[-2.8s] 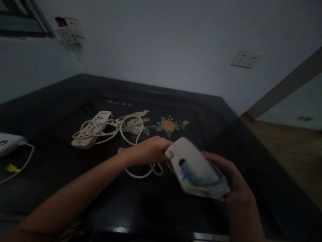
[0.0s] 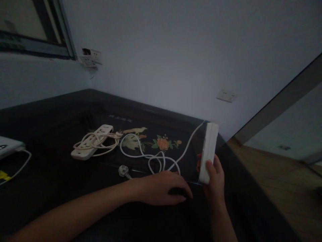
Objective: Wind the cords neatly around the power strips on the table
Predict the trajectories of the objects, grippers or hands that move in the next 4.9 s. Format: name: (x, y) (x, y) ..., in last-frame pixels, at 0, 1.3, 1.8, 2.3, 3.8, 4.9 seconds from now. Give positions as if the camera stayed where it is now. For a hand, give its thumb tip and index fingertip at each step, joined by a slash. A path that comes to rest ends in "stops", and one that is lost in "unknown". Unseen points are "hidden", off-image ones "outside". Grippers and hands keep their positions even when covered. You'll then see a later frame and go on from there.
white power strip with blue sockets and grey cord: (209, 153) (151, 109) (146, 98) (147, 112) (164, 130) (144, 103)
left hand: (184, 202)/(194, 201) (142, 111)/(157, 117) (141, 104)/(144, 99) (149, 118)/(148, 110) (160, 133)/(165, 125) (143, 108)/(146, 103)
right hand: (206, 159)/(205, 153) (145, 136)/(148, 124) (171, 125)/(166, 124) (183, 129)/(177, 125) unknown

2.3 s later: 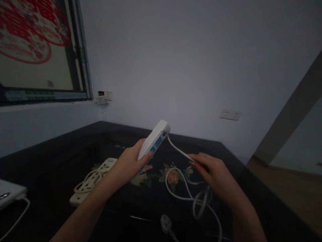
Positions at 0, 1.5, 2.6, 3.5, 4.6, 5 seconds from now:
white power strip with blue sockets and grey cord: (151, 146) (169, 166) (147, 138) (150, 142) (154, 145) (149, 147)
left hand: (153, 152)/(152, 142) (165, 171)/(170, 158) (147, 144)/(149, 137) (149, 145)/(151, 139) (153, 148)/(153, 140) (148, 148)/(148, 142)

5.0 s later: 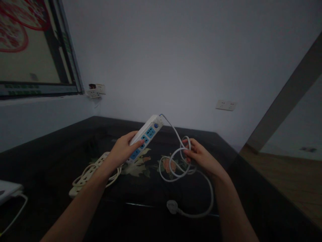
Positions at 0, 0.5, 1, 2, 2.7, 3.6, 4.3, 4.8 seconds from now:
white power strip with blue sockets and grey cord: (145, 138) (158, 163) (162, 161) (159, 146) (151, 139) (138, 129) (103, 116) (95, 115)
left hand: (144, 140)/(144, 134) (156, 165)/(160, 157) (160, 163)/(164, 154) (159, 147)/(150, 130) (149, 138)/(145, 126) (131, 127)/(134, 118) (81, 116)/(102, 112) (48, 120)/(97, 112)
right hand: (183, 151)/(183, 145) (190, 144)/(189, 145) (185, 143)/(180, 140) (161, 154)/(152, 141) (159, 154)/(158, 133) (179, 158)/(179, 161) (196, 160)/(197, 162) (209, 155)/(207, 155)

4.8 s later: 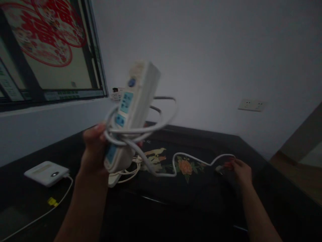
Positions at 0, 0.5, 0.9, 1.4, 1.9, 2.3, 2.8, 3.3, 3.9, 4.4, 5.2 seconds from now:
white power strip with blue sockets and grey cord: (128, 116) (176, 145) (175, 143) (177, 144) (176, 145) (179, 148) (180, 147) (176, 142) (161, 130) (159, 130) (153, 128)
left hand: (101, 121)/(129, 114) (171, 147)/(172, 128) (170, 146)/(172, 126) (174, 145)/(172, 129) (172, 144)/(173, 130) (177, 148)/(177, 133) (174, 147)/(177, 131) (168, 143)/(174, 128) (153, 130)/(160, 122) (154, 130)/(159, 126) (148, 126)/(156, 122)
right hand: (230, 160)/(227, 160) (224, 140)/(222, 140) (215, 160)/(214, 159) (211, 163)/(212, 163) (272, 138)/(266, 136) (257, 140)/(247, 145) (227, 141)/(217, 145) (203, 148)/(195, 133) (196, 168)/(194, 168) (205, 169)/(204, 171) (217, 169)/(217, 169)

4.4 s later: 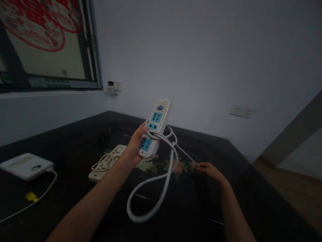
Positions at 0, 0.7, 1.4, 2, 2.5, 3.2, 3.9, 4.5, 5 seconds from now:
white power strip with blue sockets and grey cord: (154, 128) (148, 125) (165, 138) (170, 144) (182, 154) (190, 174) (183, 175) (175, 154) (171, 149)
left hand: (149, 126)/(155, 123) (144, 122)/(152, 119) (162, 135)/(162, 129) (168, 142)/(168, 132) (176, 162)/(179, 137) (178, 182)/(190, 151) (181, 175)/(191, 154) (174, 154)/(176, 131) (173, 150)/(171, 126)
right hand: (195, 169)/(194, 170) (206, 169)/(206, 169) (188, 163)/(185, 148) (177, 161)/(174, 157) (218, 139)/(222, 138) (209, 148)/(212, 146) (196, 154)/(194, 151) (214, 140)/(211, 139) (183, 152)/(177, 146)

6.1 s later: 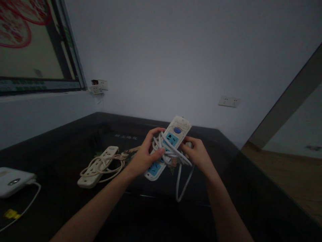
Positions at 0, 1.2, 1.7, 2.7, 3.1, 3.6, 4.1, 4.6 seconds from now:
white power strip with blue sockets and grey cord: (168, 148) (141, 128) (136, 127) (160, 151) (161, 151) (164, 158) (171, 147) (165, 138)
left hand: (165, 149)/(163, 131) (134, 124)/(133, 111) (129, 119)/(133, 110) (161, 163)/(161, 132) (163, 160)/(160, 134) (164, 166)/(166, 137) (163, 155)/(166, 153) (159, 144)/(157, 144)
right hand: (177, 144)/(174, 142) (158, 151)/(162, 161) (178, 156)/(179, 164) (181, 147)/(178, 131) (180, 145)/(179, 131) (177, 144)/(175, 139) (187, 134)/(187, 130) (187, 140)/(192, 131)

